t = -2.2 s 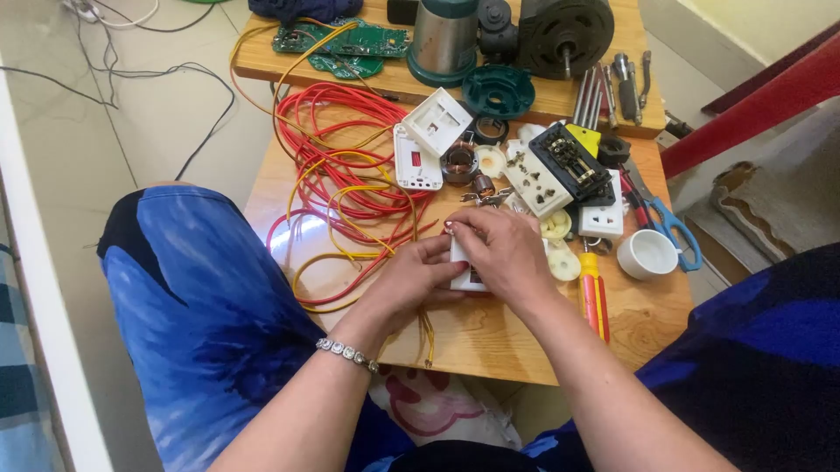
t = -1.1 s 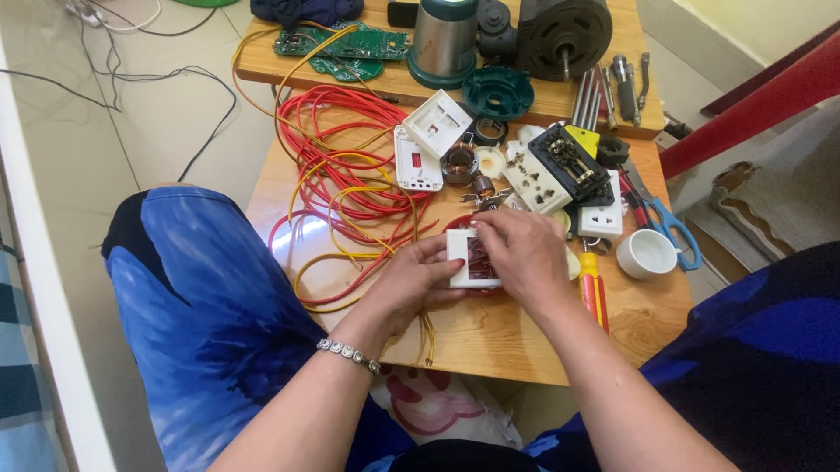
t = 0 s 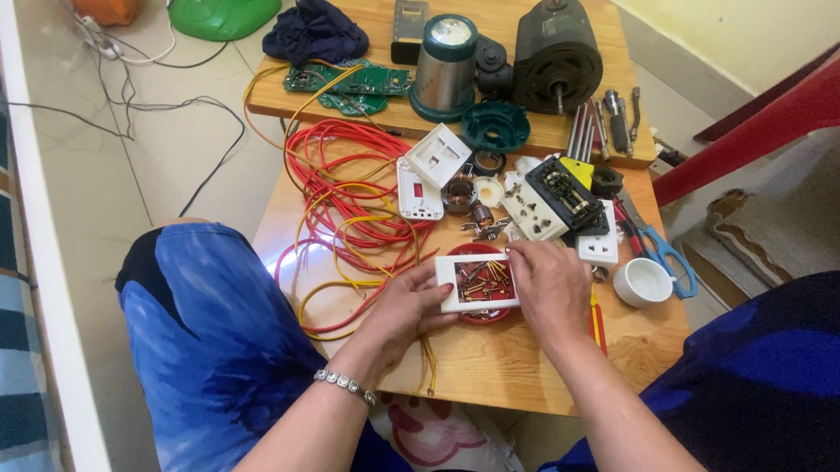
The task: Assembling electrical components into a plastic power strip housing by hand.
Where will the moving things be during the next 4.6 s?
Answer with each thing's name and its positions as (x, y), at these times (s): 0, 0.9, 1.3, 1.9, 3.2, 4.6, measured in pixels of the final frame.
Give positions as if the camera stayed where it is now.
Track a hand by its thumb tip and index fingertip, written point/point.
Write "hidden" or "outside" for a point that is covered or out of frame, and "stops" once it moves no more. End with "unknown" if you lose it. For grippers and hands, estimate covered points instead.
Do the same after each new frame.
white rectangular faceplate frame: (479, 282) (477, 283) (473, 283) (461, 282) (454, 280) (456, 231)
small white wad of tissue: (507, 249) (500, 253) (497, 254) hidden hidden (473, 261)
left hand: (448, 287)/(443, 267) (449, 287)/(443, 269) (451, 286)/(442, 267) (451, 285)/(442, 265) (437, 266)/(451, 259) (417, 238)/(424, 235)
right hand: (513, 254)/(509, 249) (509, 259)/(504, 252) (504, 261)/(500, 253) (462, 259)/(458, 253) (451, 278)/(447, 273) (480, 263)/(474, 255)

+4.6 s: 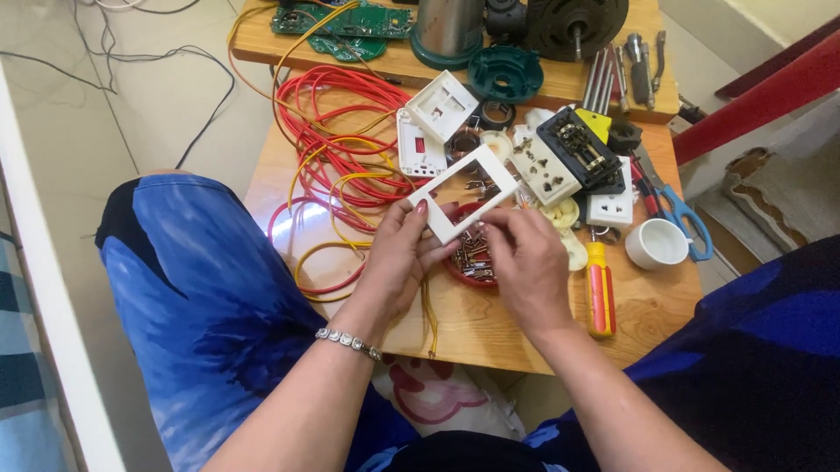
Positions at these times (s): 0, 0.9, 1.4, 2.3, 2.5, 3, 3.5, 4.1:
white rectangular faceplate frame: (462, 194) (470, 203) (464, 200) (464, 197) (463, 195) (463, 200) (468, 201) (479, 207)
small white wad of tissue: (480, 226) (502, 209) (498, 218) (494, 210) (493, 211) (496, 207) (499, 203) (526, 201)
left hand: (421, 201)/(427, 199) (432, 212)/(433, 205) (428, 211)/(426, 205) (427, 210)/(426, 205) (425, 209)/(426, 204) (427, 211)/(425, 205) (429, 210)/(428, 205) (448, 223)/(441, 195)
right hand: (487, 228)/(481, 219) (509, 214)/(503, 205) (506, 218)/(500, 197) (504, 229)/(504, 194) (495, 229)/(495, 192) (491, 222)/(483, 202) (507, 214)/(499, 200) (532, 206)/(529, 190)

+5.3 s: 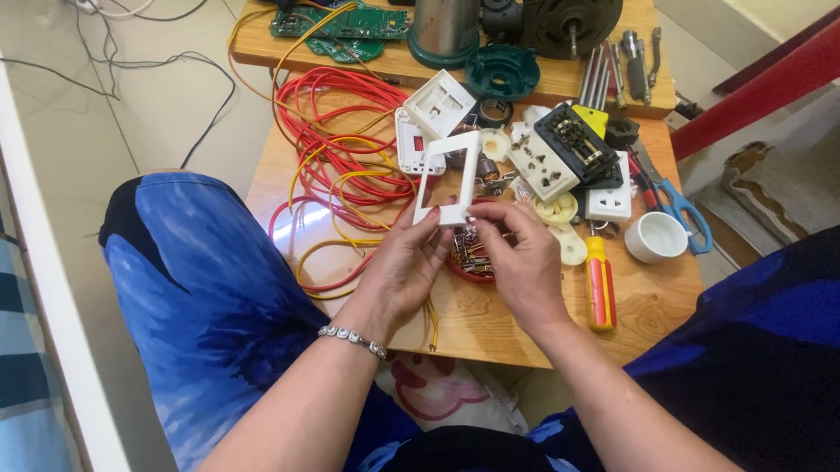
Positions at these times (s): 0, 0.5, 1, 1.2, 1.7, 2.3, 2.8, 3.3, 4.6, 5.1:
white rectangular faceplate frame: (448, 180) (431, 200) (433, 196) (429, 199) (430, 191) (444, 202) (443, 202) (481, 248) stops
small white wad of tissue: (470, 218) (480, 207) (439, 242) (477, 212) (488, 208) (488, 211) (472, 218) (484, 207) hidden (515, 202)
left hand: (436, 215)/(428, 195) (444, 214)/(434, 213) (443, 214)/(440, 214) (446, 215)/(447, 216) (450, 218)/(449, 211) (436, 201)/(462, 198) (436, 201)/(429, 181) (477, 241)/(476, 209) (470, 236)/(475, 212) (465, 236)/(472, 214)
right hand: (480, 223)/(469, 213) (486, 218)/(486, 209) (442, 247)/(442, 240) (482, 221)/(481, 211) (493, 218)/(493, 211) (493, 219)/(491, 215) (479, 227)/(477, 216) (486, 211)/(482, 201) (493, 215)/(489, 205) (523, 206)/(522, 199)

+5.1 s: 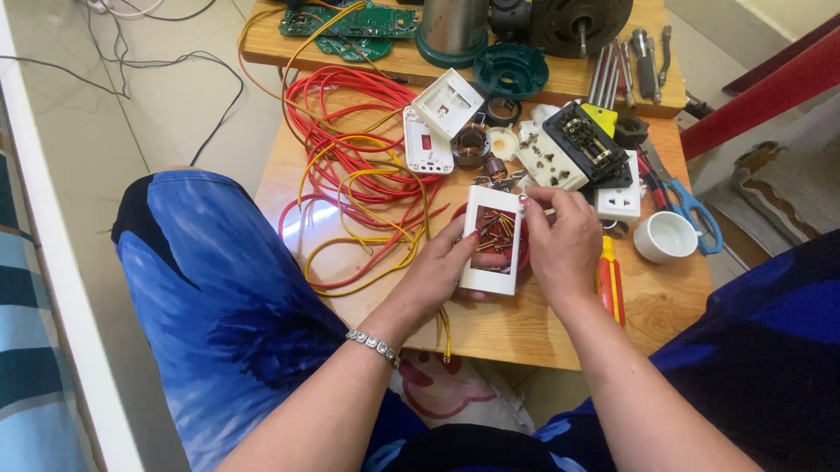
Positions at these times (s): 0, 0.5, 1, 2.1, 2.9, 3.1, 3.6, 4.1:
small white wad of tissue: (522, 199) (518, 197) (507, 197) (513, 209) (511, 211) (525, 204) (469, 208) (469, 218)
left hand: (472, 233)/(479, 211) (476, 237)/(483, 216) (475, 234)/(486, 216) (475, 235)/(485, 215) (472, 235)/(481, 215) (474, 235)/(484, 217) (476, 235)/(479, 212) (495, 269)/(486, 223)
right hand: (530, 204)/(529, 197) (525, 204)/(523, 198) (513, 203)/(509, 196) (519, 215)/(517, 208) (516, 219)/(517, 214) (532, 211)/(530, 206) (480, 217)/(475, 208) (476, 224)/(472, 216)

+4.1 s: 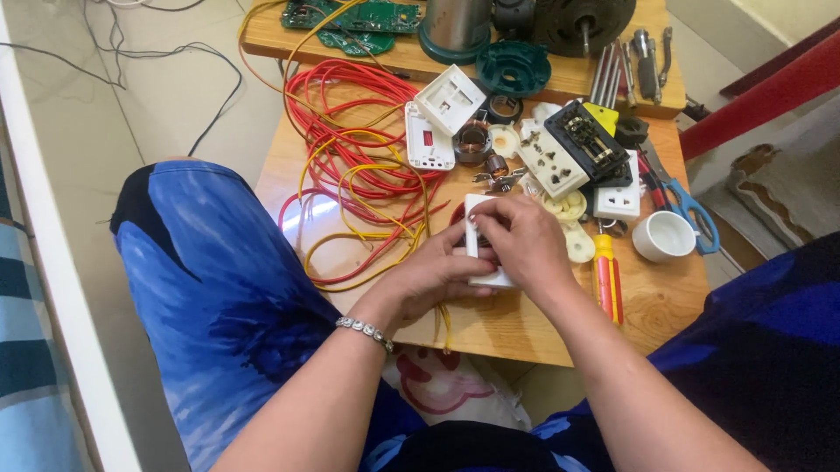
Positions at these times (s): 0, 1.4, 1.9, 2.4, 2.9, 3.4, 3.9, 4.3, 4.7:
white rectangular faceplate frame: (487, 241) (480, 199) (484, 204) (485, 210) (483, 207) (484, 209) (483, 208) stops
small white wad of tissue: (471, 216) (532, 179) (531, 180) (523, 183) (514, 188) (512, 188) (499, 192) (488, 197) (495, 192)
left hand: (497, 268)/(488, 222) (477, 220)/(478, 198) (479, 225)/(480, 202) (481, 231)/(482, 207) (480, 231)/(481, 206) (480, 233)/(483, 207) (479, 230)/(482, 205) stops
right hand: (478, 222)/(474, 214) (538, 182)/(533, 170) (540, 183)/(536, 175) (534, 187)/(531, 184) (522, 192)/(519, 190) (520, 192)/(518, 190) (504, 198)/(503, 195) (496, 201)/(493, 196) (499, 207)/(499, 187)

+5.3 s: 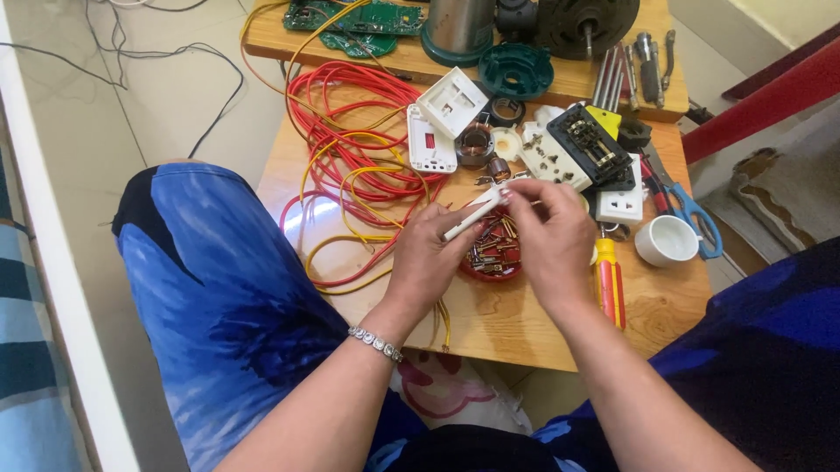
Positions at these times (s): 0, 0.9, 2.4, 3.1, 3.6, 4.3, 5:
small white wad of tissue: (501, 194) (474, 209) (454, 219) (457, 221) (458, 223) (465, 216) (477, 207)
left hand: (481, 230)/(483, 204) (478, 232)/(478, 209) (470, 230)/(474, 231) (466, 231)/(478, 223) (465, 233)/(479, 221) (472, 227)/(481, 221) (480, 228)/(485, 213)
right hand: (515, 199)/(510, 188) (482, 211)/(480, 206) (459, 226)/(462, 217) (463, 228)/(463, 218) (463, 228)/(463, 220) (471, 222)/(471, 213) (481, 209)/(483, 201)

